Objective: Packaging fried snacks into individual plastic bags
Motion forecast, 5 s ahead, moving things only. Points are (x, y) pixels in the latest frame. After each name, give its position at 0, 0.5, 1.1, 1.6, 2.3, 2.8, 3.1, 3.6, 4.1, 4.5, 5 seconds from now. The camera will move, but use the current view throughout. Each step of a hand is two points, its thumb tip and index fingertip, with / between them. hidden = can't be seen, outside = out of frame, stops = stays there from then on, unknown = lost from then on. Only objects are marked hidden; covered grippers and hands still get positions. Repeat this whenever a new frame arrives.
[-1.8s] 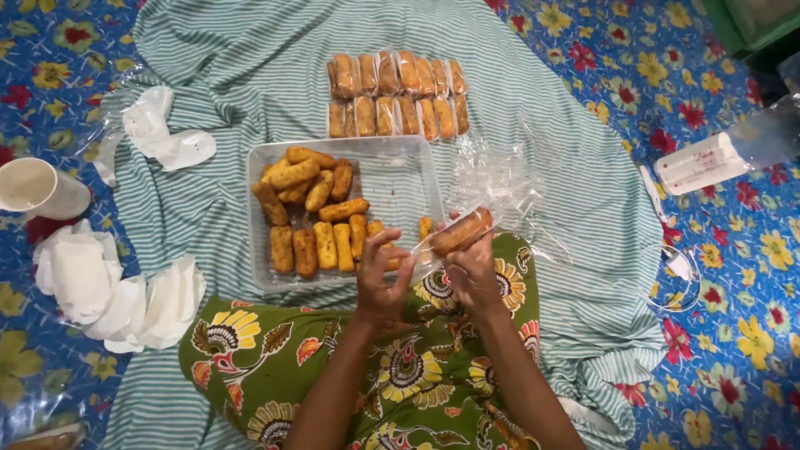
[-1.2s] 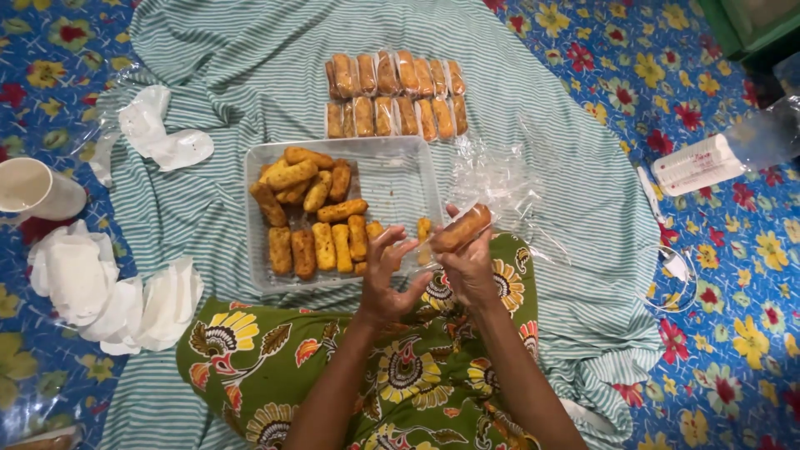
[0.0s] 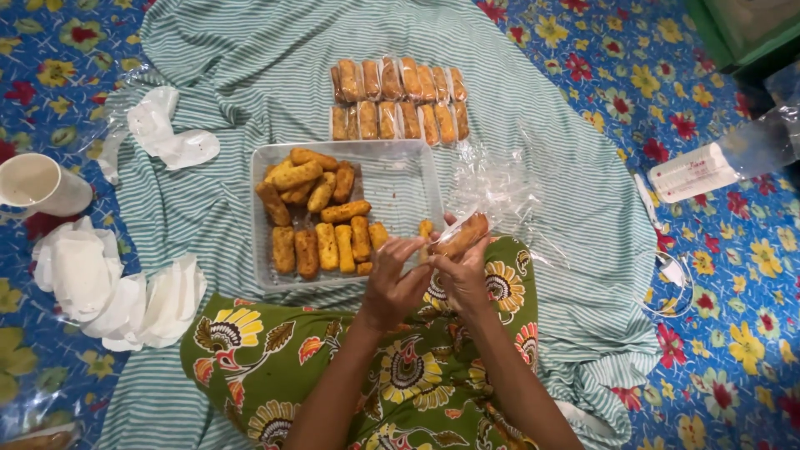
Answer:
left hand: (433, 264)/(432, 267) (427, 265)/(419, 254) (416, 256)/(410, 249) (405, 256)/(402, 257) (424, 266)/(418, 249) (425, 260)/(425, 254) (430, 259)/(428, 260) (434, 262)/(435, 263) (420, 271)/(409, 285) (427, 261)/(424, 254) (430, 266)/(427, 261)
right hand: (425, 261)/(474, 216) (429, 260)/(478, 214) (430, 257)/(482, 214) (436, 258)/(493, 213) (433, 258)/(484, 217) (426, 258)/(476, 218) (426, 255)/(477, 216) (428, 257)/(481, 216) (437, 252)/(491, 211) (424, 258)/(476, 213) (458, 236)/(476, 212)

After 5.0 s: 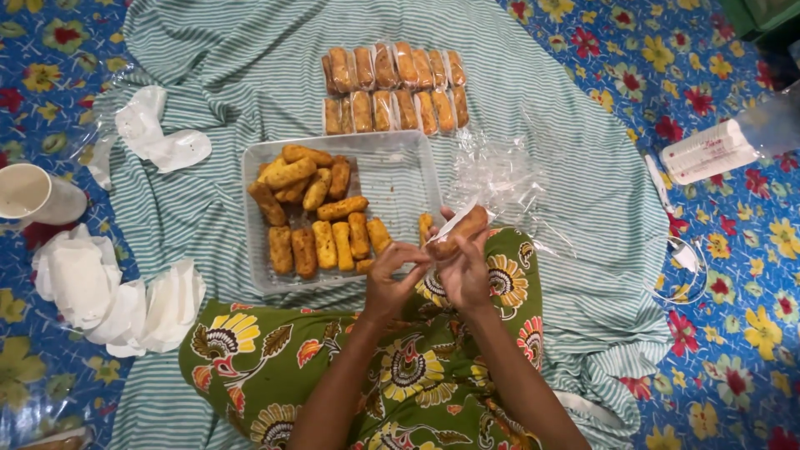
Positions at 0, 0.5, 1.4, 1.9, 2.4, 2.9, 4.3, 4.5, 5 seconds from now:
fried snack in clear plastic bag: (456, 233) (463, 235) (460, 237) (455, 234) (451, 239) (444, 250) (428, 253) (425, 256) (424, 263)
left hand: (430, 265)/(427, 260) (434, 273)/(432, 264) (431, 269)/(429, 267) (431, 264)/(426, 261) (429, 266)/(425, 254) (426, 272)/(422, 269) (419, 257)/(408, 246) (409, 244)/(400, 242) (396, 242)/(394, 232)
right hand: (457, 236)/(477, 208) (469, 235)/(482, 212) (472, 233)/(471, 221) (475, 226)/(454, 219) (466, 230)/(450, 227) (455, 240)/(441, 226) (429, 257)/(426, 234) (427, 256)/(425, 238) (419, 294)/(413, 250)

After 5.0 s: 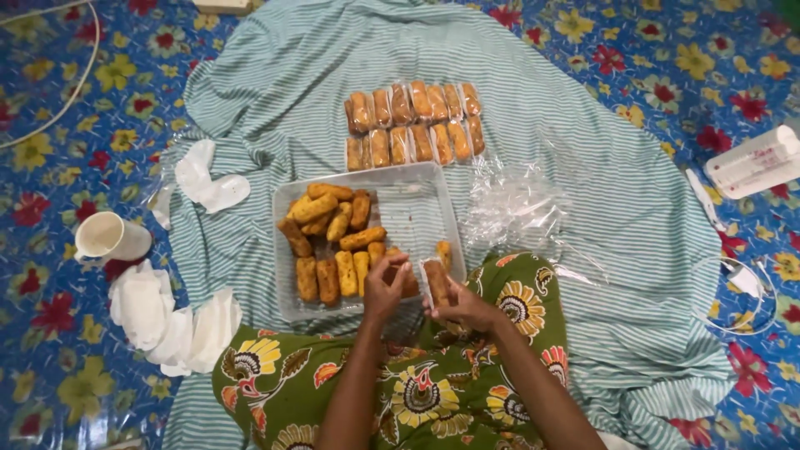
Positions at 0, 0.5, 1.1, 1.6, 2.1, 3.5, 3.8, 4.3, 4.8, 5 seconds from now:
fried snack in clear plastic bag: (436, 286) (435, 297) (436, 302) stops
left hand: (408, 266)/(406, 257) (417, 277)/(418, 268) (415, 280)/(417, 275) (418, 284)/(423, 277) (413, 282)/(416, 276) (413, 287)/(423, 274) stops
right hand: (432, 317)/(427, 274) (434, 332)/(425, 286) (434, 336)/(422, 288) (437, 338)/(422, 288) (436, 339)/(421, 294) (435, 339)/(418, 295) (435, 341)/(418, 299) (435, 339)/(416, 291) stops

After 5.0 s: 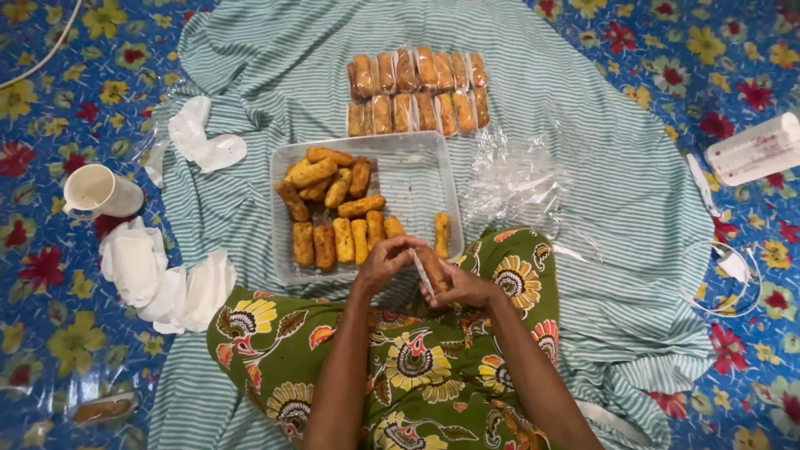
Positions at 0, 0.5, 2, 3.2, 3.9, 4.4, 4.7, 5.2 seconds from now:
fried snack in clear plastic bag: (430, 271) (433, 275) (411, 246) (398, 239) stops
left hand: (414, 253)/(423, 246) (414, 253)/(417, 249) (384, 223)/(385, 220) (374, 220)/(375, 208) (381, 225)/(381, 220) stops
right hand: (433, 307)/(416, 258) (434, 309)/(419, 266) (415, 280)/(401, 230) (399, 272)/(392, 225) (401, 278)/(393, 226) stops

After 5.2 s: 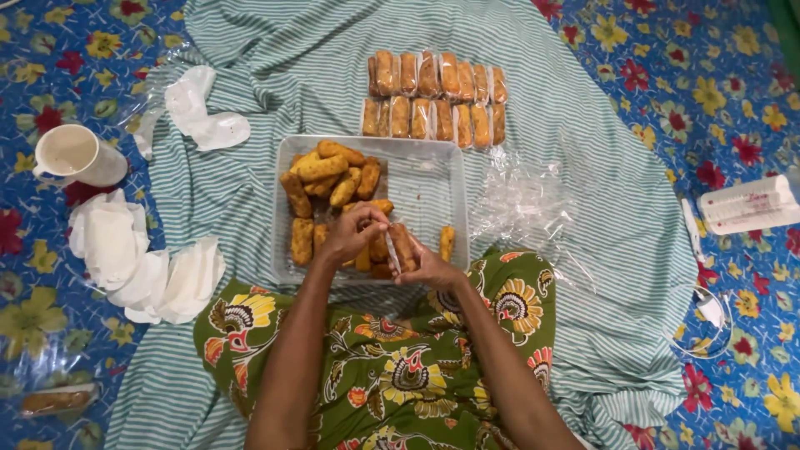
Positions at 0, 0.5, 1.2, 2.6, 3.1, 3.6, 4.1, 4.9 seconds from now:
fried snack in clear plastic bag: (401, 249) (404, 250) (407, 248) (400, 267) (401, 268) (403, 266) (406, 251) (410, 250)
left hand: (386, 228)/(385, 224) (385, 228)/(391, 217) (385, 225)/(386, 217) (382, 235)/(386, 232) (386, 240)/(391, 232) (386, 232)/(391, 221) (390, 221)/(389, 204) (397, 226)/(399, 213)
right hand: (399, 285)/(396, 227) (400, 285)/(396, 230) (405, 283)/(401, 235) (412, 306)/(386, 255) (412, 311)/(394, 252) (412, 309)/(390, 255) (404, 294)/(401, 241) (396, 288)/(407, 248)

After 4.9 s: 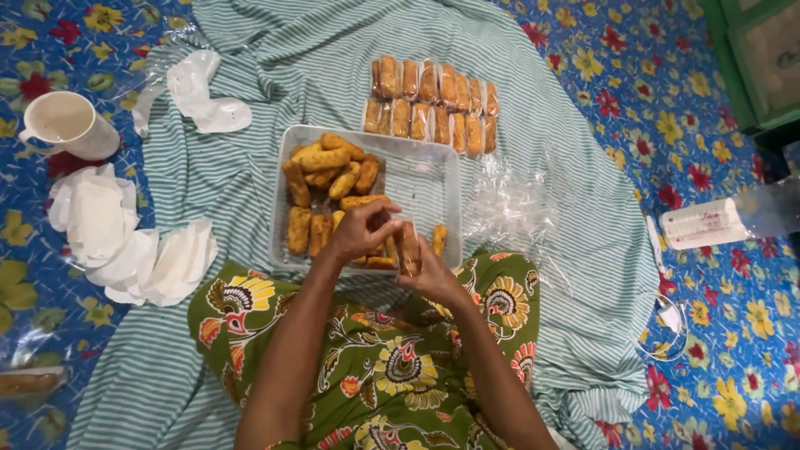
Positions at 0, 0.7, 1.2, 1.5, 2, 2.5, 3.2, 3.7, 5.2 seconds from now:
left hand: (397, 226)/(399, 213) (400, 225)/(400, 205) (399, 228)/(399, 203) (406, 244)/(403, 202) (399, 224)/(397, 197) (404, 234)/(400, 198) (398, 227)/(395, 202) (401, 235)/(398, 200) (400, 224)/(391, 184)

